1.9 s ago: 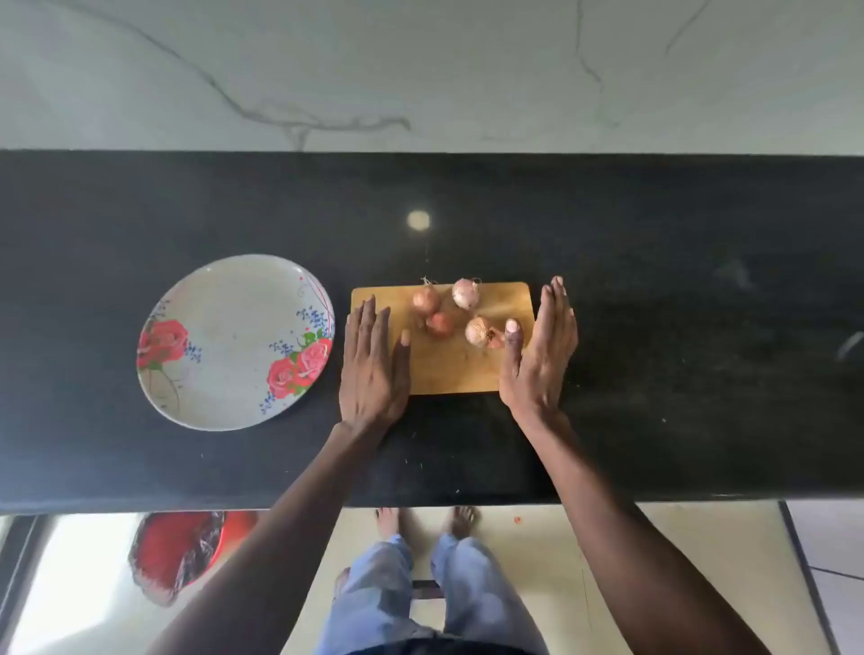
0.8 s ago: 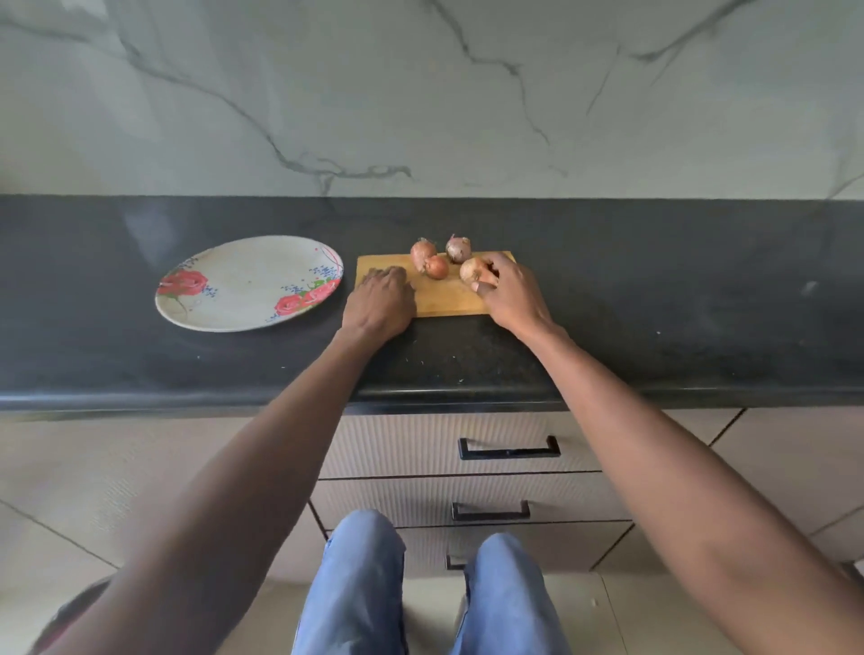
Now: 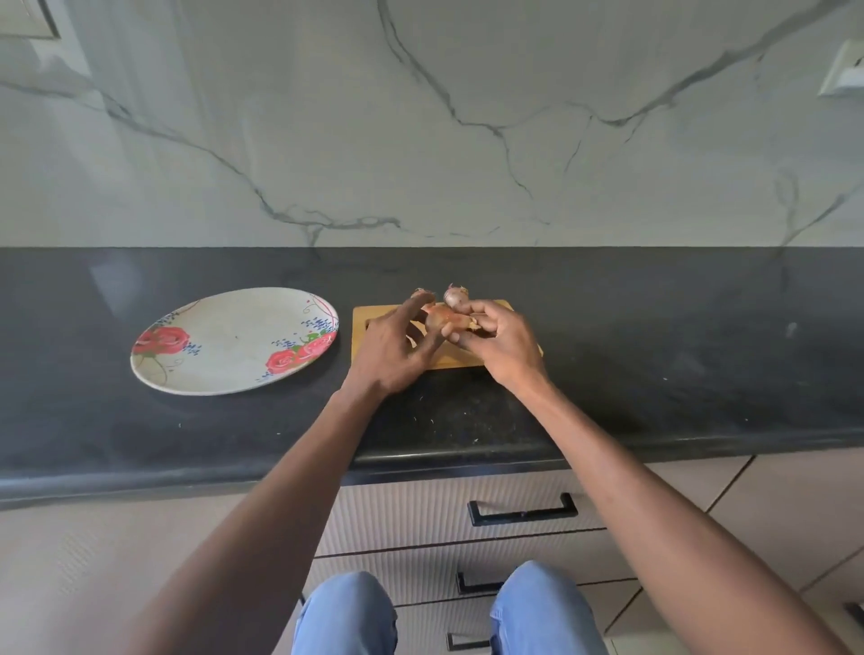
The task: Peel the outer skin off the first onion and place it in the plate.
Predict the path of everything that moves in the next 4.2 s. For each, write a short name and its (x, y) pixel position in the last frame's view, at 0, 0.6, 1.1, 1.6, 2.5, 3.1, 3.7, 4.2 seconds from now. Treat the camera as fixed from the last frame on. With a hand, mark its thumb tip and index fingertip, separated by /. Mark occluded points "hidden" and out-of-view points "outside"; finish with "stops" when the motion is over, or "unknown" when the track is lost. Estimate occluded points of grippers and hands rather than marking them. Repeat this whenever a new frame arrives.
small golden-brown onion: (440, 317) (421, 306) (407, 291) (406, 293) (403, 300) (413, 297) (412, 299) (415, 303)
left hand: (447, 325)/(435, 300) (428, 322)/(419, 300) (398, 286)/(406, 289) (395, 292)/(406, 291) (388, 297)/(399, 293) (401, 294)/(406, 290) (402, 297)/(410, 292) (407, 311)/(415, 298)
right hand: (442, 332)/(453, 311) (444, 307)/(440, 296) (424, 303)/(421, 283) (432, 290)/(429, 289) (433, 299)/(429, 284) (423, 307)/(419, 286) (422, 303)/(424, 292) (430, 296)/(427, 297)

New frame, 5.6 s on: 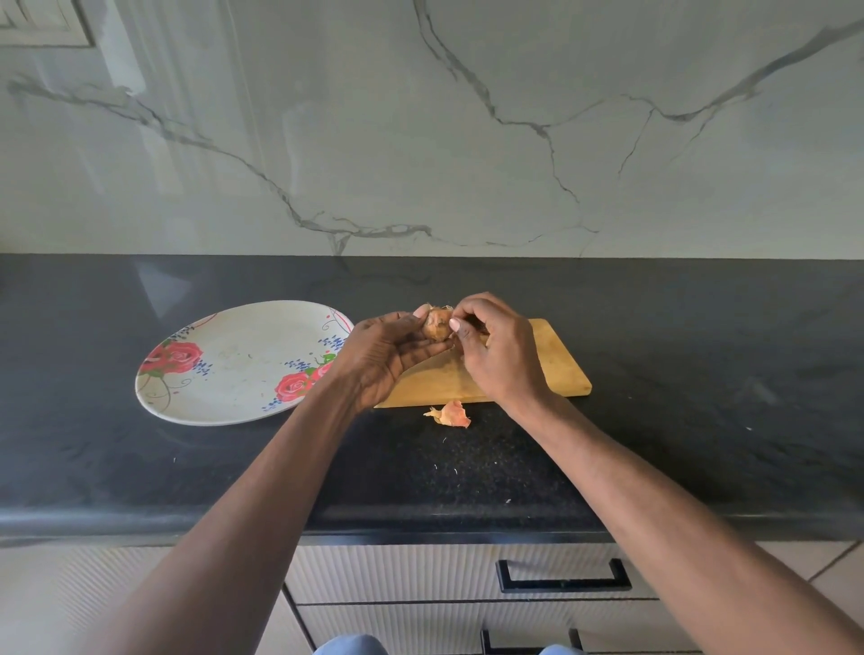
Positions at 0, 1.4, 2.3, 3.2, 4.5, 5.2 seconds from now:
left hand: (423, 322)/(435, 322) (433, 333)/(447, 331) (422, 332)/(427, 315) (408, 322)/(419, 313) (417, 310)/(427, 322) (431, 328)/(431, 322)
right hand: (458, 321)/(456, 321) (465, 314)/(463, 317) (445, 329)/(444, 321) (450, 337)/(451, 329) (437, 329)/(441, 308) (457, 324)/(457, 328)

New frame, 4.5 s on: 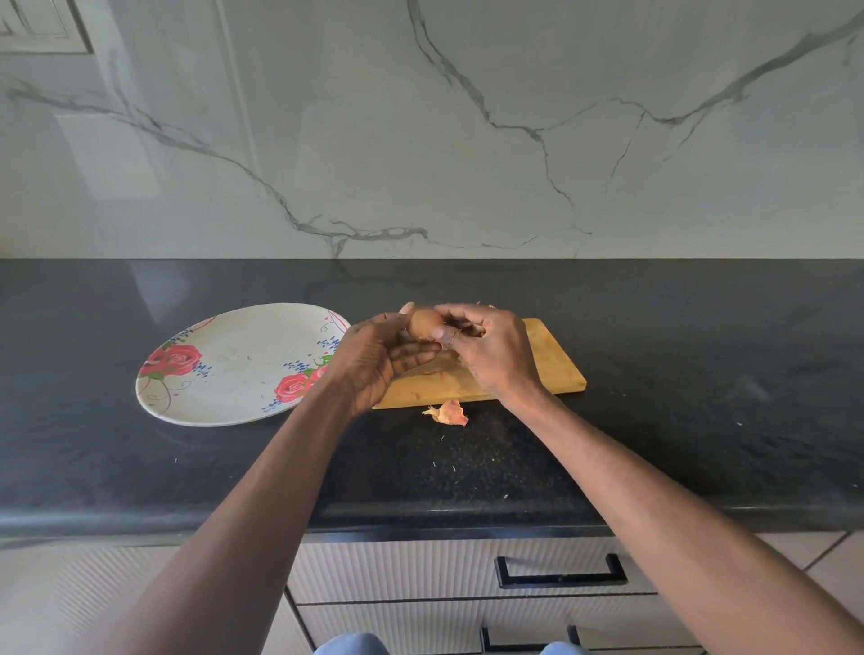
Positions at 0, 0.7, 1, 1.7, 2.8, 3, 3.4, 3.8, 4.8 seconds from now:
small golden-brown onion: (427, 324) (435, 328) (431, 328) (424, 325) (426, 322) (426, 325) (429, 329) (431, 329) (407, 323)
left hand: (415, 311)/(424, 323) (429, 328)/(428, 322) (421, 329)/(430, 321) (414, 324)/(427, 318) (412, 325)/(427, 308) (413, 328)/(431, 312) (419, 322)/(433, 318) (418, 324)/(439, 320) (388, 325)/(410, 316)
right hand: (434, 329)/(438, 309) (454, 324)/(454, 329) (451, 323)/(456, 328) (439, 329)/(441, 320) (442, 325)/(441, 310) (443, 327)/(439, 311) (445, 322)/(443, 323) (453, 322)/(449, 323) (445, 327)/(442, 332)

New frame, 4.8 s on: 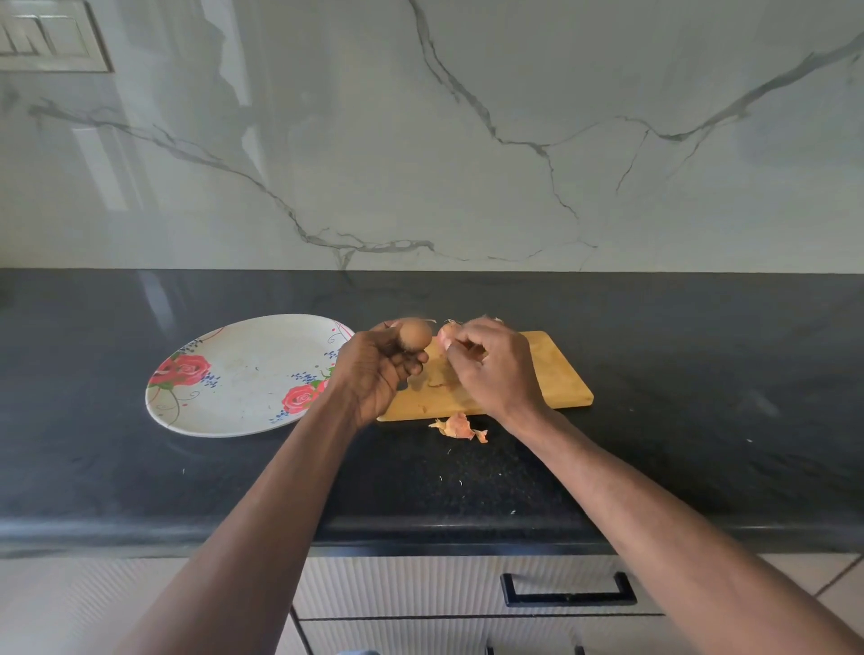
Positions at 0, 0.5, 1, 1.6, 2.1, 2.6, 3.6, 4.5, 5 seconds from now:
small golden-brown onion: (414, 335) (427, 343) (436, 347) (427, 342) (426, 347) (428, 349) (419, 339) (421, 345) (424, 346)
left hand: (395, 337)/(417, 328) (420, 329)/(426, 335) (430, 335)/(438, 339) (412, 334)/(432, 331) (419, 331)/(429, 341) (421, 331)/(431, 341) (411, 322)/(423, 333) (416, 327)/(426, 344) (410, 338)/(435, 336)
right hand: (451, 340)/(449, 344) (439, 345)/(441, 333) (453, 339)/(452, 342) (445, 349)/(441, 324) (440, 359)/(443, 352) (447, 347)/(443, 345) (448, 351)/(445, 351) (432, 368)/(443, 364) (436, 357)/(436, 343)

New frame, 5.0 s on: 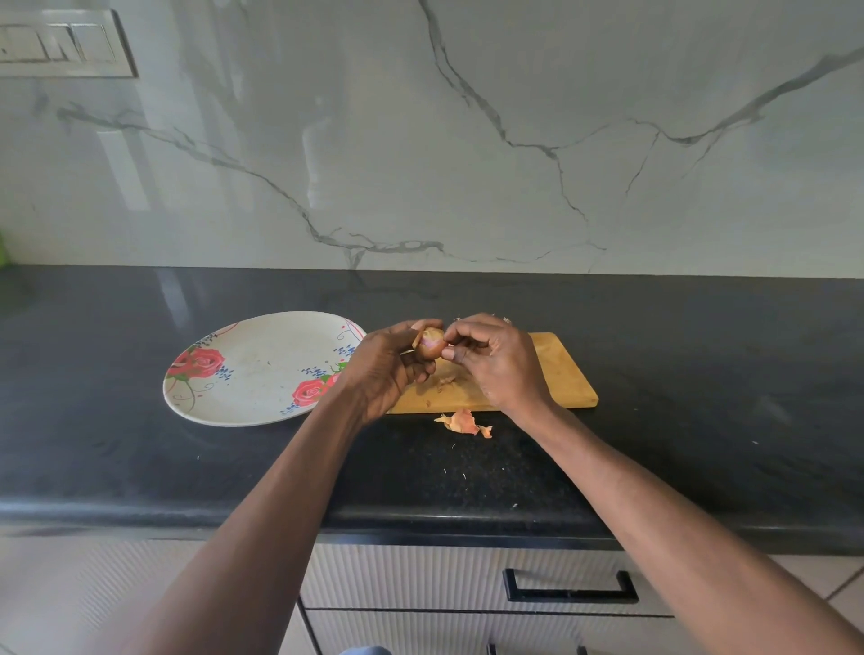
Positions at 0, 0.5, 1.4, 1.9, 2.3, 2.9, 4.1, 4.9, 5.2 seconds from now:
small golden-brown onion: (431, 343) (432, 347) (439, 336) (454, 325) (451, 333) (454, 324) (446, 331) stops
left hand: (417, 335)/(442, 334) (424, 332)/(442, 341) (428, 338)/(436, 325) (436, 332)/(438, 321) (440, 336)/(439, 326) (434, 338)/(438, 322) (427, 334)/(436, 337) (430, 325)/(436, 313) (427, 329)/(435, 319)
right hand: (443, 354)/(443, 340) (442, 358)/(445, 351) (446, 348)/(450, 329) (454, 336)/(460, 308) (450, 343)/(460, 314) (454, 335)/(461, 311) (444, 348)/(453, 324) (445, 343)/(444, 321) (437, 353)/(443, 325)

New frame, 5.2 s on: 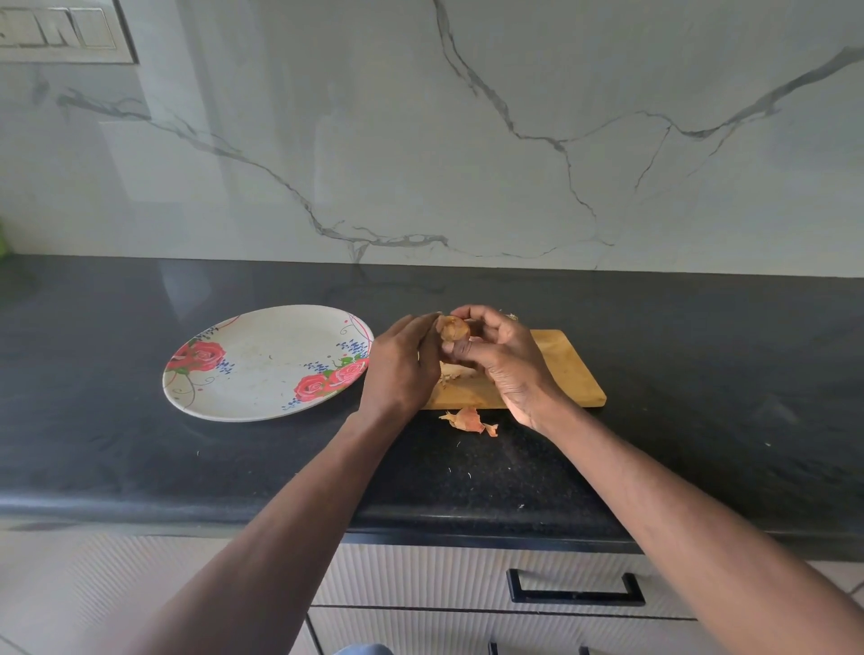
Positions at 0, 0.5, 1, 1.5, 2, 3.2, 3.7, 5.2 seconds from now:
left hand: (432, 325)/(441, 314) (433, 323)/(435, 328) (421, 333)/(432, 315) (465, 347)/(460, 314) (461, 349)/(446, 317) (455, 343)/(436, 307) (453, 352)/(443, 321) (460, 361)/(444, 322)
right hand: (443, 349)/(449, 321) (445, 357)/(447, 329) (474, 330)/(471, 314) (478, 322)/(468, 326) (458, 331)/(458, 318) (476, 332)/(472, 324) (462, 338)/(461, 330) (467, 345)/(464, 347)

